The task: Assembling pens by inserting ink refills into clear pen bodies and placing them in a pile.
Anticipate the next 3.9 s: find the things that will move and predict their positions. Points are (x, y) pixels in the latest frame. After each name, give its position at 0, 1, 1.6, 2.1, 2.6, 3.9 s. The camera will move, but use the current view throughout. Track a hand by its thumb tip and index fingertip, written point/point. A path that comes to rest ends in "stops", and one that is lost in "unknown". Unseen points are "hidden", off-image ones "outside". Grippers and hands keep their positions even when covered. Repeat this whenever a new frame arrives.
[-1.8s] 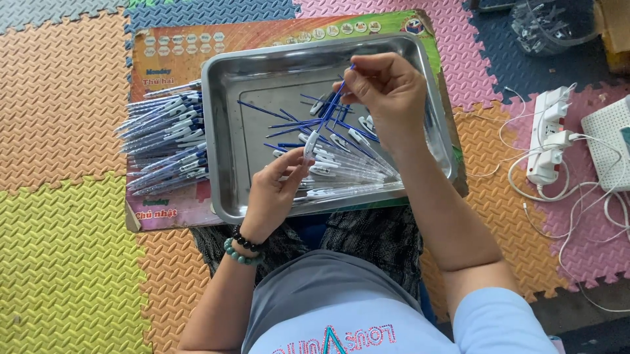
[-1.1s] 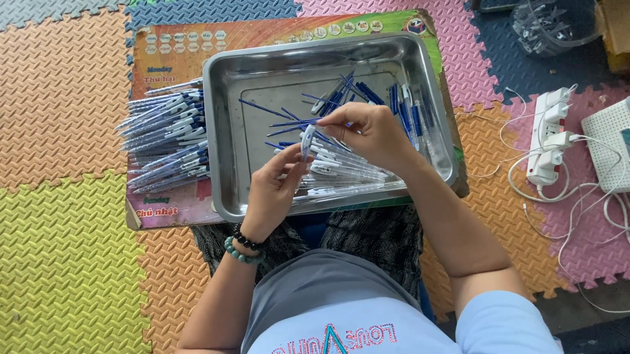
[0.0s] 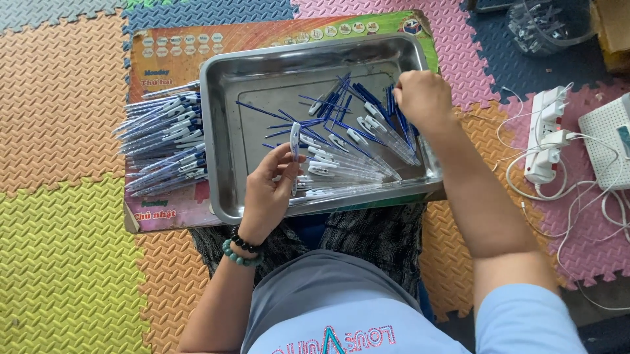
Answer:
clear pen body with white clip: (295, 152) (295, 151) (286, 148) (285, 148) (287, 150) (308, 157)
blue pen plunger: hidden (305, 151) (299, 151) (299, 158) (301, 152) (321, 125)
left hand: (296, 165)/(296, 144) (298, 165)/(295, 146) (293, 162)/(287, 147) (293, 163)/(281, 146) (299, 166)/(290, 147) (307, 173)/(307, 150)
right hand: (397, 93)/(397, 94) (307, 157)/(306, 148) (307, 162)/(300, 154) (306, 165)/(302, 159) (305, 153)/(303, 144) (326, 121)/(327, 109)

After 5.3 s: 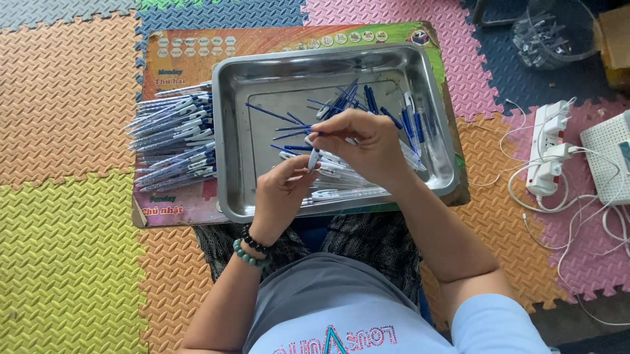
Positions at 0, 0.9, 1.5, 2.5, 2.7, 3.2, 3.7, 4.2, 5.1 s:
clear pen body with white clip: (312, 162) (304, 167) (311, 156) (316, 155) (317, 154) (306, 150) (235, 153) (161, 156) (161, 156)
blue pen plunger: (315, 139) (298, 151) (318, 133) hidden hidden hidden hidden hidden hidden
clear pen body with white clip: hidden hidden hidden hidden hidden hidden (328, 178) (328, 178) (298, 162)
left hand: (315, 175)/(316, 158) (311, 173)/(310, 159) (312, 172)/(312, 153) (309, 168)/(312, 153) (308, 169)/(312, 154) (301, 165)/(303, 153) (166, 154)/(169, 143) (294, 171)/(299, 167) (287, 156)/(279, 142)
right hand: (314, 143)/(314, 128) (302, 154)/(292, 141) (320, 129)/(321, 117) (334, 138)/(335, 137) (334, 138)/(335, 136) (336, 137)/(336, 126) (369, 126)/(369, 120) (368, 115)/(368, 112) (377, 116)/(378, 117)

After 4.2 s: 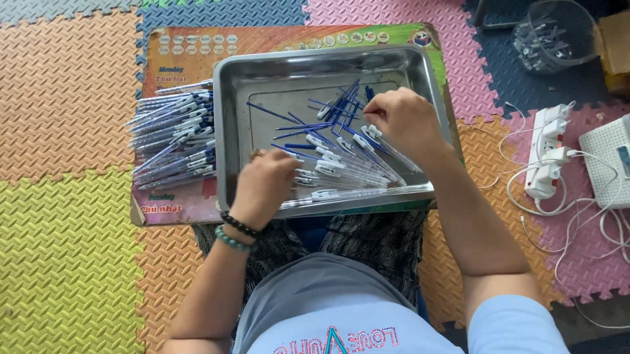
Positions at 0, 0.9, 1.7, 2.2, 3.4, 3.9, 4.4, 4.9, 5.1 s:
clear pen body with white clip: (330, 180) (299, 164) (304, 157) (316, 164) (293, 155) (302, 156) (308, 157) stops
blue ink refill: (301, 131) (301, 131) (301, 131) (301, 131) (296, 133) (328, 104) (344, 103) (337, 119) (333, 128)
left hand: (294, 172)/(300, 168) (288, 157)/(280, 143) (304, 166)/(302, 148) (312, 172)/(315, 155) (298, 163)/(294, 148) (305, 166)/(304, 148) stops
right hand: (369, 117)/(369, 114) (378, 117)/(379, 119) (379, 112)/(386, 114) (332, 142)/(334, 128) (302, 129)/(304, 130) (323, 114)/(318, 98) (341, 104)/(348, 95) (349, 109)/(338, 117) (349, 112)/(338, 123)

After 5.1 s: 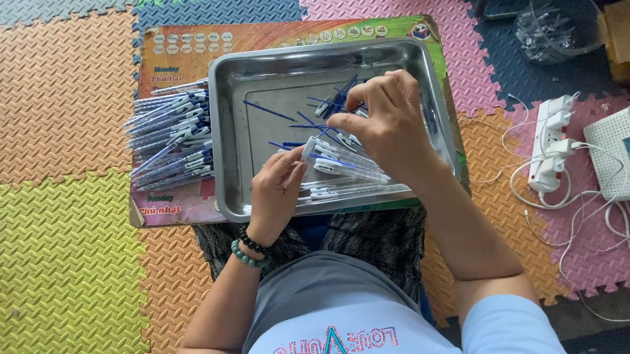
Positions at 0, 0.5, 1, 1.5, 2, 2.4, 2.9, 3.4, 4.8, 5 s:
clear pen body with white clip: (306, 154) (311, 156) (310, 157) (290, 151) (300, 152) (306, 153) (311, 156) (311, 155) (306, 154) (306, 153)
blue ink refill: (330, 124) (323, 136) hidden hidden hidden hidden hidden hidden hidden hidden
blue pen plunger: (394, 110) (394, 110) (394, 110) (394, 110) (370, 114) (350, 117) (330, 135) (323, 128) (311, 130) (310, 127)
right hand: (345, 108)/(334, 119) (333, 126)/(330, 127) (340, 121)/(321, 115) (396, 87)/(395, 85) (391, 113)/(394, 113) (356, 124)/(351, 117) (340, 131)/(335, 127) (325, 119)/(323, 109) (314, 117)/(310, 107) (312, 120)/(304, 112)

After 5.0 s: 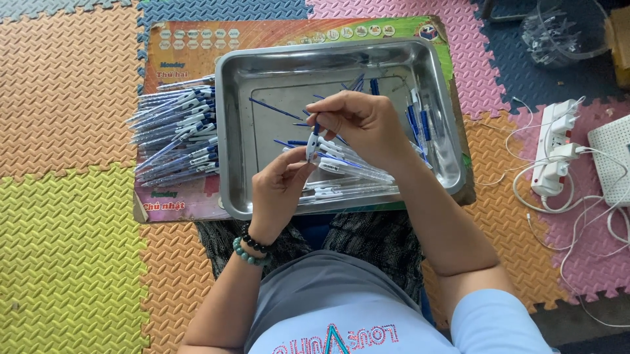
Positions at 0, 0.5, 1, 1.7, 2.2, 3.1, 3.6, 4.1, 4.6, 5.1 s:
clear pen body with white clip: (311, 151) (308, 149) (311, 149) (312, 151) (314, 153) (316, 150) (316, 152) (317, 150) (319, 151) (227, 122)
left hand: (312, 167)/(311, 147) (308, 164)/(308, 145) (308, 164)/(308, 146) (308, 168)/(311, 151) (313, 169)/(312, 150) (311, 169)/(313, 152) (311, 170)/(314, 153) (312, 169)/(314, 153) (315, 171)/(316, 153) (221, 134)/(222, 122)
right hand: (319, 118)/(311, 110) (321, 122)/(316, 118) (322, 126)/(321, 127) (320, 131)/(319, 132) (319, 131)/(324, 133) (324, 130)/(326, 131) (328, 132)/(322, 129) (331, 133)/(324, 124) (333, 130)/(332, 130) (354, 131)/(351, 120)

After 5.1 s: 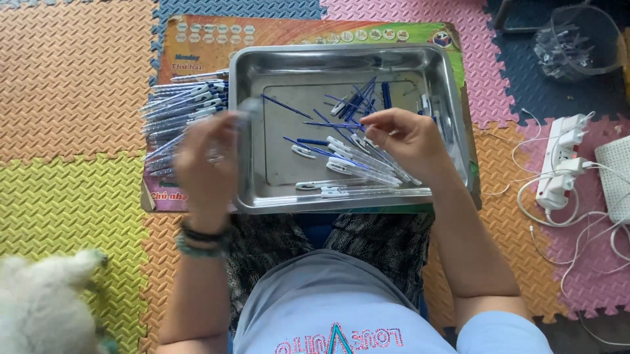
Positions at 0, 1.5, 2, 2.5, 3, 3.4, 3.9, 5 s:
clear pen body with white clip: (333, 184) (339, 183) (338, 147) (334, 146) (338, 147) (327, 159) (334, 152) (311, 138)
blue ink refill: (340, 159) (340, 159) (340, 159) (340, 159) (348, 160) (353, 161) (391, 140) (315, 123)
left hand: (234, 128)/(236, 115) (314, 187)/(314, 181) (325, 161)/(313, 144) (332, 155)/(315, 117) (339, 164)/(323, 128) (330, 169)/(323, 147) (324, 164)/(327, 146) (304, 151)/(304, 135)
right hand: (366, 132)/(363, 121) (402, 121)/(402, 119) (364, 131)/(366, 124) (349, 133)/(354, 119) (333, 154)/(335, 146) (363, 171)/(363, 164) (416, 113)/(411, 113) (322, 124)/(319, 121)

